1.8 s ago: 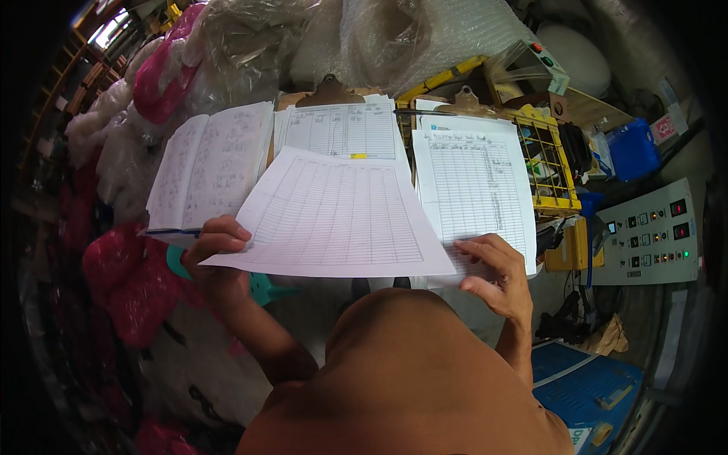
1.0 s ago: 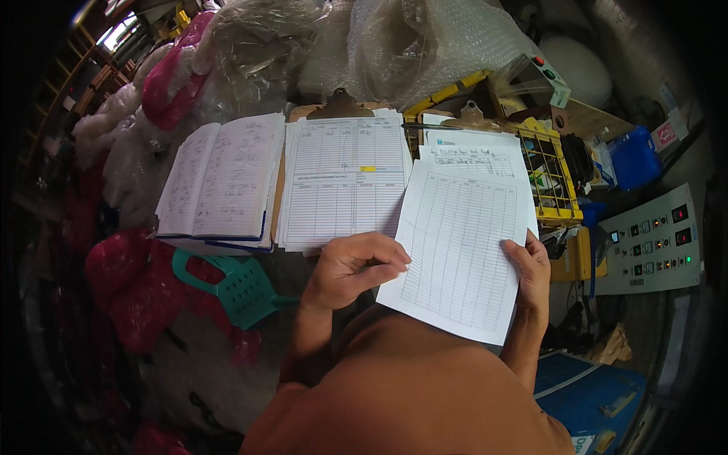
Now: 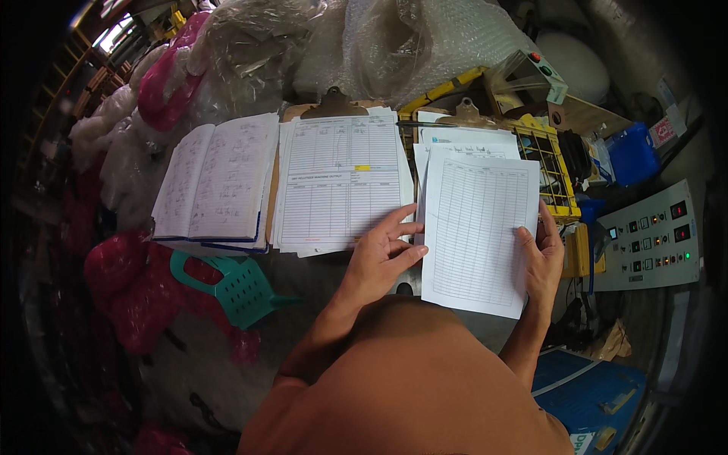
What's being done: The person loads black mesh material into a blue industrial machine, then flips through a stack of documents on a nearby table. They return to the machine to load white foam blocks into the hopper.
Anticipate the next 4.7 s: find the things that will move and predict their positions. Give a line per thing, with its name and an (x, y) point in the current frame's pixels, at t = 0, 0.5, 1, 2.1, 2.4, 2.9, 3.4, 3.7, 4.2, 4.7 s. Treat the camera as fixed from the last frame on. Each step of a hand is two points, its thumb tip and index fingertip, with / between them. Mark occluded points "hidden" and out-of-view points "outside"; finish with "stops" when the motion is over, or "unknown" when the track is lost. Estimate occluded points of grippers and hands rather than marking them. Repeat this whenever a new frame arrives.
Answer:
left hand: (422, 251)/(415, 209) (431, 256)/(420, 215) (431, 258)/(423, 216) (432, 259)/(420, 214) (429, 257)/(419, 214) (421, 260)/(426, 225) (434, 278)/(441, 250) (442, 275)/(446, 241) (451, 265)/(441, 218) (448, 266)/(432, 216)
right hand: (520, 229)/(538, 200) (515, 230)/(523, 209) (515, 231)/(521, 211) (504, 236)/(519, 209) (494, 244)/(506, 221) (492, 247)/(505, 223) (493, 249)/(507, 223) (492, 250)/(505, 218) (492, 252)/(506, 220) (518, 248)/(533, 227)

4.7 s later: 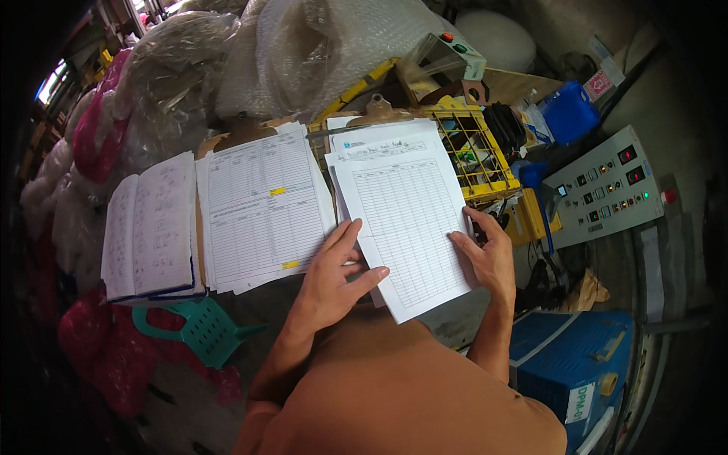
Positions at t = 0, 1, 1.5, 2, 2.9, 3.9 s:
blank table form sheet: (412, 234) (416, 236) (423, 229) (465, 220) (522, 201) (502, 201)
handwritten report sheet: (387, 152) (390, 155) (375, 158) (377, 219) (402, 207) (399, 200)
left hand: (383, 271)/(357, 224) (381, 271)/(361, 223) (328, 194)/(318, 157) (341, 172)/(333, 145) (339, 142)/(337, 136) (347, 149)/(341, 132)
right hand: (456, 235)/(469, 210) (460, 232)/(469, 223) (475, 227)/(481, 227) (516, 232)/(515, 225) (551, 236)/(544, 224) (540, 233)/(533, 224)

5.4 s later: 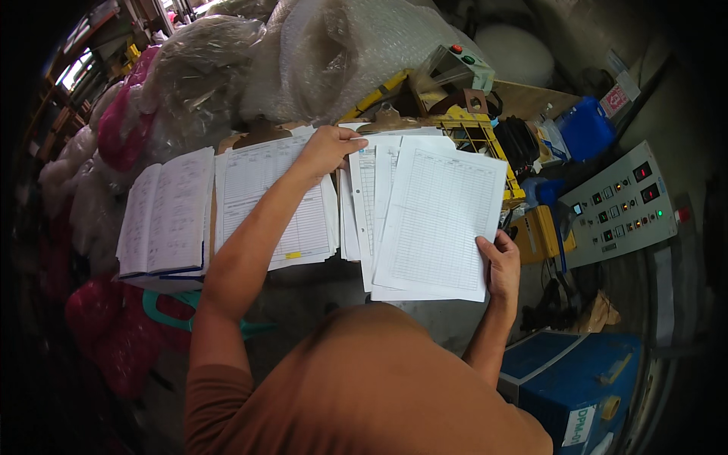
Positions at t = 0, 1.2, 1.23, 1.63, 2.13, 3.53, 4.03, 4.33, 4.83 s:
blank table form sheet: (440, 221) (566, 238) (566, 237) (565, 238) (554, 202) (481, 221) (486, 225) (484, 224) (478, 224)
handwritten report sheet: (384, 193) hidden hidden hidden (541, 202) (427, 205) (434, 207) (432, 206) (426, 206)
hole-punched form sheet: (363, 210) (258, 182) (260, 183) (367, 222) (380, 215) (380, 227) (383, 224) (382, 226) (377, 227)
left hand: (367, 145)/(364, 146) (313, 109)/(327, 119) (316, 110)/(331, 118) (344, 136)/(351, 129) (338, 138)/(345, 129) (346, 201)/(341, 167) (346, 203)/(339, 170) (345, 203)/(338, 171) (344, 201)/(330, 170)
right hand: (482, 238)/(481, 232) (564, 262)/(558, 242) (564, 262)/(558, 243) (557, 261)/(556, 244) (543, 247)/(539, 232) (515, 241)/(513, 230) (520, 245)/(520, 232) (519, 245)/(518, 231) (515, 241)/(512, 228)

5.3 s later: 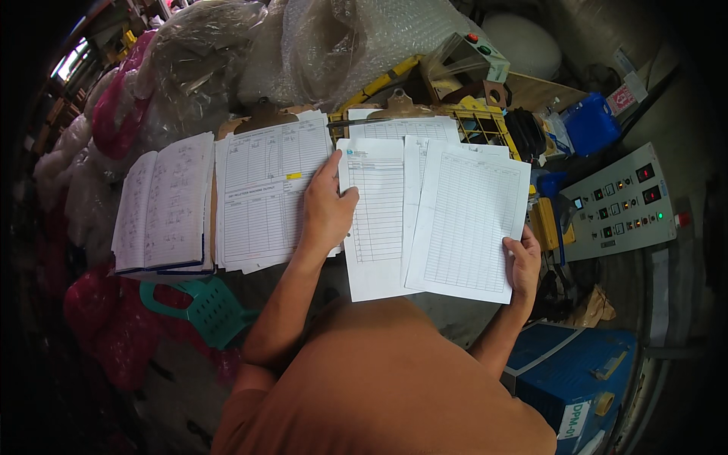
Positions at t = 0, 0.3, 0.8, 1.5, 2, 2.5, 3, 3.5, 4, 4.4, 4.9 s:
blank table form sheet: (470, 223) (464, 222) (452, 216) (431, 216) (426, 200) (521, 144) (460, 148) (422, 206) stops
handwritten report sheet: (414, 199) (407, 199) (395, 198) (370, 172) hidden hidden hidden hidden hidden hidden hidden
hole-punched form sheet: (375, 217) (371, 218) (368, 218) (356, 231) hidden hidden hidden hidden hidden hidden hidden
left hand: (353, 191)/(337, 155) (353, 189)/(337, 154) (352, 189)/(336, 154) (358, 189)/(336, 147) (380, 200)/(366, 126) (442, 170)/(414, 66) (420, 159)/(409, 128) (377, 194)/(366, 157) (374, 200)/(366, 167) (374, 201)/(364, 171) (391, 193)/(377, 168)
right hand: (507, 239)/(506, 220) (502, 238)/(502, 217) (496, 225)/(498, 218) (475, 214)/(476, 218) (477, 209)/(486, 202) (519, 179)/(528, 159) (499, 167)/(494, 160) (466, 207)/(474, 169) (469, 203)/(479, 177) (414, 137)/(418, 121) (364, 115)/(362, 108)

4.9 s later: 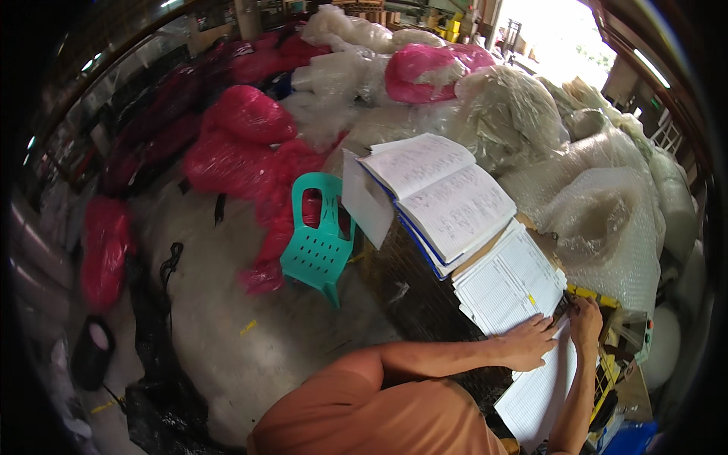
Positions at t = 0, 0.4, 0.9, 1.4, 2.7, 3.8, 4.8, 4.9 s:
blank table form sheet: (541, 392) (541, 392) (541, 392) (541, 392) (541, 392) (542, 403) (540, 410) (538, 425)
handwritten report sheet: hidden hidden hidden hidden hidden (551, 344) (576, 319) (565, 344)
dark pen: (572, 300) (596, 296) (610, 326) hidden (611, 368) (561, 437) (579, 418) (580, 412)
left hand: (540, 364)/(550, 343) (541, 365)/(551, 344) (540, 364)/(552, 341) (536, 363)/(553, 341) (539, 363)/(556, 335) (557, 329)/(560, 319) (599, 231)/(600, 223) (593, 267)/(594, 261)
right hand: (575, 309)/(578, 304) (596, 309)/(601, 304) (608, 336)/(617, 318) (609, 343)/(615, 346) (601, 373)/(602, 372) (549, 429)/(552, 427) (567, 411)/(568, 410) (568, 405)/(569, 404)

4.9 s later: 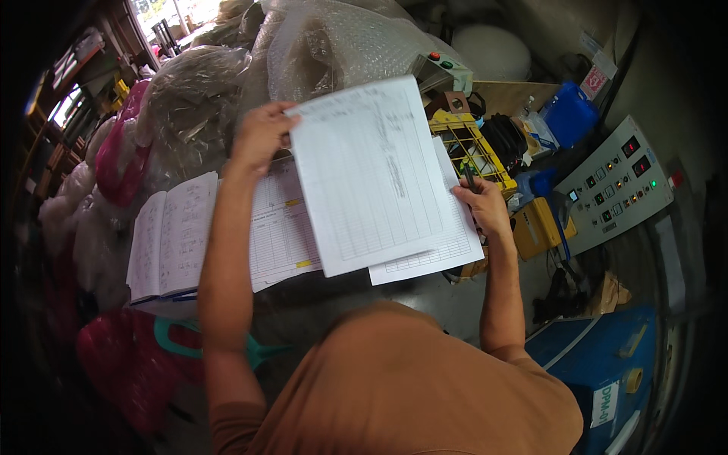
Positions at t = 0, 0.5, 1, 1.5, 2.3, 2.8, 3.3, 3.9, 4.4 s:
handwritten report sheet: (370, 176) (408, 209) (417, 202) (401, 193) (412, 202) (407, 202) (402, 198) stops
dark pen: (470, 180) (475, 182) (483, 177) (464, 181) (483, 212) (487, 207) (481, 201) (476, 204) (449, 174)
left hand: (297, 115)/(299, 108) (353, 151)/(353, 146) (353, 134)/(339, 132) (350, 125)/(355, 119) (356, 133)/(356, 128) (382, 122)/(371, 130) (382, 121)/(378, 129) (382, 121)/(376, 130) (361, 108)/(345, 108)
right hand: (454, 188)/(456, 185) (459, 188)/(456, 189) (461, 185)/(459, 181) (449, 188)/(444, 186) (466, 222)/(457, 209) (467, 219)/(458, 210) (462, 214)/(453, 205) (456, 215)/(449, 209) (451, 181)/(452, 171)

